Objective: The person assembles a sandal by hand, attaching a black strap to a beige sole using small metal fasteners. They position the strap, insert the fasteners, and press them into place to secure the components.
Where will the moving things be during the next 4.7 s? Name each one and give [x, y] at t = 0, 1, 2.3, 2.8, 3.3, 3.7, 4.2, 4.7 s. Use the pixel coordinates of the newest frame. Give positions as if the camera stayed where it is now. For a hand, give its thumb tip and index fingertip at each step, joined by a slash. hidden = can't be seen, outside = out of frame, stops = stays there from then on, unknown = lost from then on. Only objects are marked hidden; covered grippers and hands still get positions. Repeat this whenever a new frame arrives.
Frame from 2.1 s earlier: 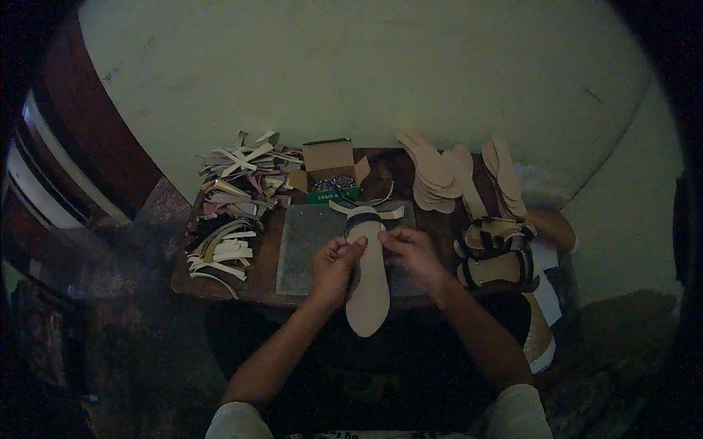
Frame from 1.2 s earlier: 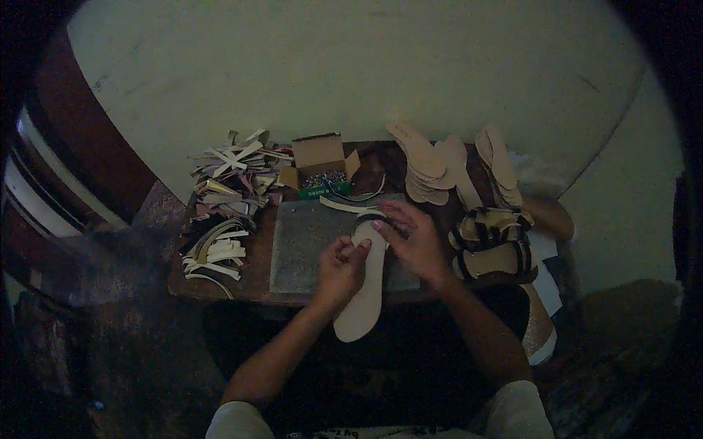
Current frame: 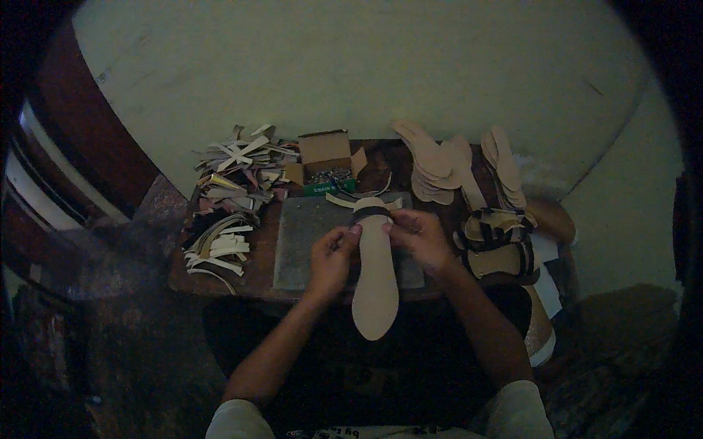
beige sandal sole: [375, 272] [374, 270] [371, 276] [380, 286] [378, 288] [380, 289] [381, 281] [376, 275]
black sandal strap: [371, 211] [374, 211] [370, 210] [394, 222] [393, 218] [394, 217] [386, 216] [374, 208]
left hand: [357, 230]/[360, 242] [354, 230]/[363, 237] [370, 239]/[365, 252] [386, 254]/[383, 262] [385, 252]/[383, 262] [385, 253]/[380, 264] [383, 251]/[380, 259] [371, 240]/[375, 244]
right hand: [386, 229]/[383, 218] [388, 228]/[383, 216] [389, 227]/[388, 214] [386, 231]/[387, 215] [388, 225]/[389, 213] [391, 226]/[390, 212] [392, 224]/[396, 210] [389, 222]/[389, 214]

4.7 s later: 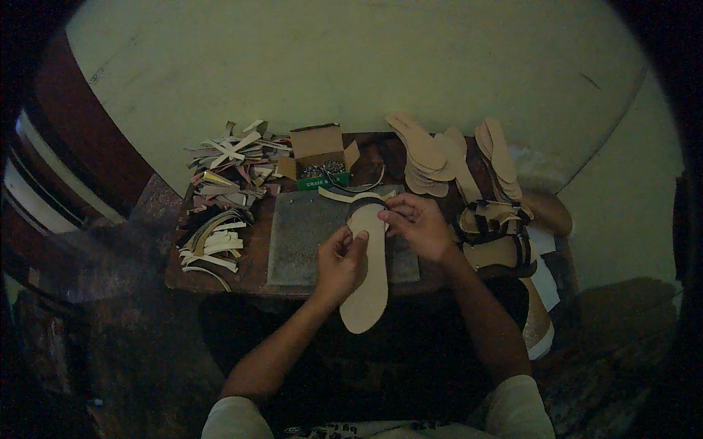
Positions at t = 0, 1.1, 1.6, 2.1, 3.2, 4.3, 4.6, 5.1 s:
beige sandal sole: [370, 269] [367, 259] [364, 255] [364, 255] [379, 277] [380, 278] [372, 271] [362, 264]
black sandal strap: [367, 201] [364, 200] [352, 195] [353, 196] [386, 212] [388, 214] [370, 200] [356, 191]
left hand: [365, 234]/[368, 238] [362, 230]/[364, 228] [352, 225]/[356, 231] [354, 227]/[357, 230] [379, 245]/[381, 243] [383, 247]/[382, 253] [365, 237]/[367, 245] [355, 227]/[355, 237]
right hand: [382, 215]/[382, 208] [380, 213]/[381, 202] [375, 224]/[374, 221] [374, 223]/[373, 221] [385, 219]/[384, 205] [387, 222]/[389, 207] [377, 220]/[380, 201] [373, 224]/[369, 216]

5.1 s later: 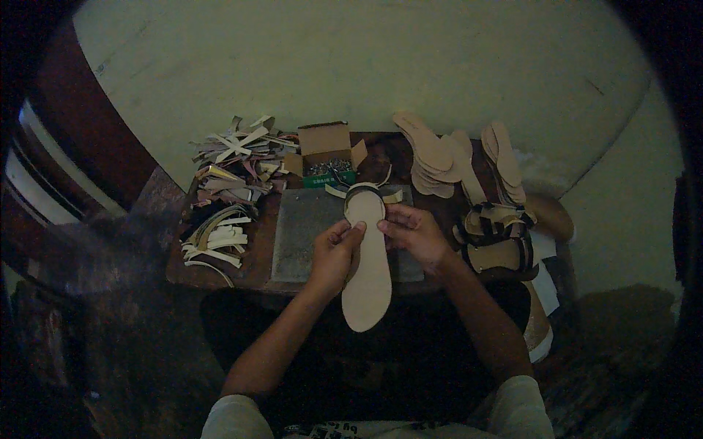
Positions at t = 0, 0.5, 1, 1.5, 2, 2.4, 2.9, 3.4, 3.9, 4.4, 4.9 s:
beige sandal sole: [368, 262] [368, 263] [371, 264] [374, 265] [373, 269] [384, 285] [382, 285] [381, 284] [304, 231] [307, 232] [311, 230]
black sandal strap: [364, 189] [367, 192] [366, 191] [366, 195] [368, 199] [394, 217] [396, 213] [398, 211] [285, 158] [288, 162] [284, 168]
curved black strap with pale lining: [349, 183] [349, 183] [349, 183] [349, 183] [349, 183] [349, 183] [349, 183] [349, 183] [341, 184] [356, 197] [345, 199]
left hand: [361, 226]/[362, 235] [361, 224]/[369, 228] [366, 225]/[370, 237] [366, 228]/[371, 238] [365, 231]/[368, 244] [389, 245]/[388, 256] [389, 246]/[389, 255] [391, 246]/[393, 252] [289, 191]/[294, 204] stops
right hand: [381, 222]/[376, 214] [382, 223]/[376, 216] [386, 218]/[381, 218] [386, 216]/[381, 222] [389, 206]/[388, 201] [386, 221]/[387, 211] [388, 216]/[389, 210] [389, 215]/[391, 211] [343, 188]/[349, 174] [353, 208]/[353, 194] [335, 163]/[336, 158]

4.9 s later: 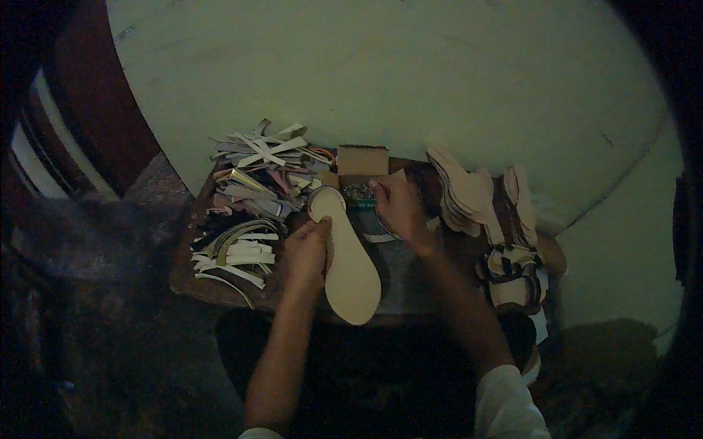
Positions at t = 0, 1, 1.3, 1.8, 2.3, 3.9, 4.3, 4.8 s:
beige sandal sole: [346, 257] [347, 257] [347, 259] [370, 277] [375, 289] [392, 300] [399, 309] [400, 311]
black sandal strap: [324, 188] [328, 186] [330, 186] [371, 202] [382, 219] [403, 232] [413, 243] [419, 249]
small metal tack: hidden hidden hidden hidden hidden [422, 251] [408, 271] [414, 275]
left hand: [327, 220]/[331, 224] [331, 216]/[336, 227] [331, 218]/[334, 230] [368, 234]/[367, 247] [376, 250]/[374, 264] [395, 262]/[390, 278] [405, 271]/[401, 280] [412, 276]/[403, 283]
right hand: [373, 189]/[374, 183] [370, 188]/[366, 185] [374, 183]/[370, 180] [421, 259]/[417, 252] [416, 274]/[413, 259] [426, 256]/[423, 252] [420, 273]/[418, 266] [420, 277]/[419, 271]

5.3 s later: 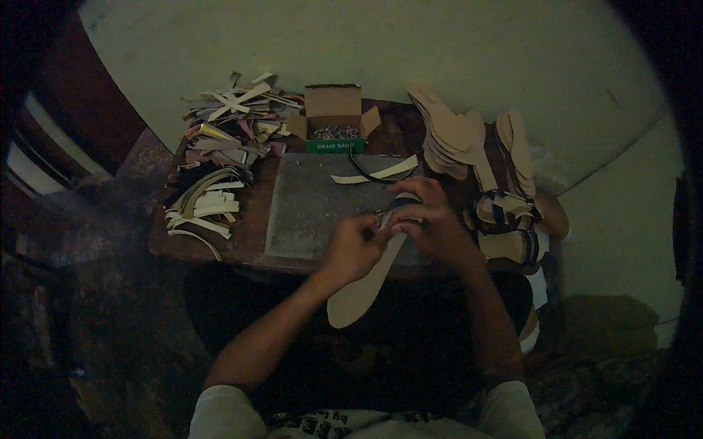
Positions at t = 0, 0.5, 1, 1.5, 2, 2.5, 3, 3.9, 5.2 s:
beige sandal sole: [376, 268] [374, 272] [375, 271] [375, 269] [373, 274] [373, 275] [373, 277] [336, 233] [371, 240]
black sandal strap: [404, 201] [400, 201] [398, 202] [399, 202] [402, 213] [406, 223] [406, 225] [351, 156] [373, 165]
small metal tack: hidden hidden hidden hidden hidden hidden hidden [332, 183] [358, 195]
small metal tack: hidden hidden hidden hidden hidden hidden hidden [387, 212] [395, 198]
left hand: [392, 229]/[380, 242] [393, 233]/[385, 240] [394, 232]/[381, 245] [392, 231]/[379, 243] [395, 236]/[383, 240] [400, 243]/[387, 245] [399, 238]/[386, 244] [348, 191]/[338, 203] [374, 198]/[373, 205]
right hand: [401, 228]/[397, 219] [399, 226]/[397, 219] [397, 231]/[399, 224] [396, 231]/[398, 223] [396, 233]/[393, 211] [404, 237]/[399, 222] [404, 237]/[399, 222] [395, 213]/[396, 201] [399, 205]/[397, 197]

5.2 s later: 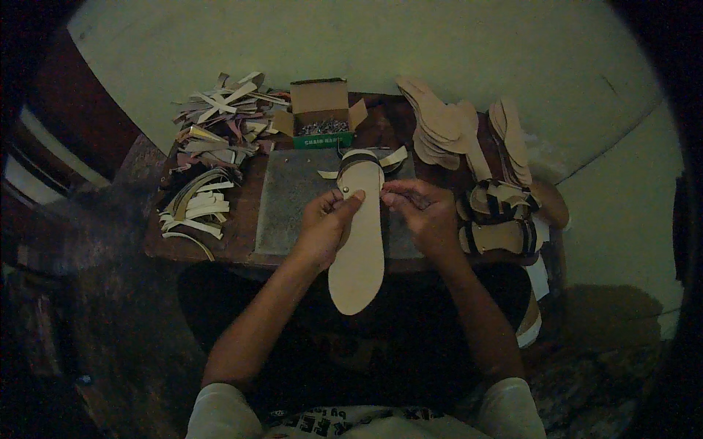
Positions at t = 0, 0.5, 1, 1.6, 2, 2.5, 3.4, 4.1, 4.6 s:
beige sandal sole: [360, 235] [365, 229] [369, 230] [368, 228] [370, 229] [372, 234] [367, 240] [377, 251] [384, 242]
black sandal strap: [359, 158] [358, 160] [363, 164] [365, 169] [370, 173] [383, 184] [372, 179] [373, 177] [374, 172]
small metal tack: [345, 190] [345, 189] [348, 191] [349, 194] [351, 195] [361, 200] [354, 201] [358, 207] hidden
left hand: [362, 192]/[361, 199] [364, 196]/[363, 202] [371, 202]/[370, 202] [372, 200]/[371, 193] [374, 205]/[373, 196] [380, 212]/[378, 202] [376, 214]/[370, 212] [358, 191]/[357, 190] [357, 194]/[355, 191]
right hand: [387, 199]/[385, 190] [386, 201]/[387, 193] [389, 200]/[393, 192] [387, 204]/[389, 195] [387, 206]/[392, 194] [393, 211]/[393, 190] [385, 205]/[387, 198] [385, 207]/[384, 198] [388, 201]/[392, 190]

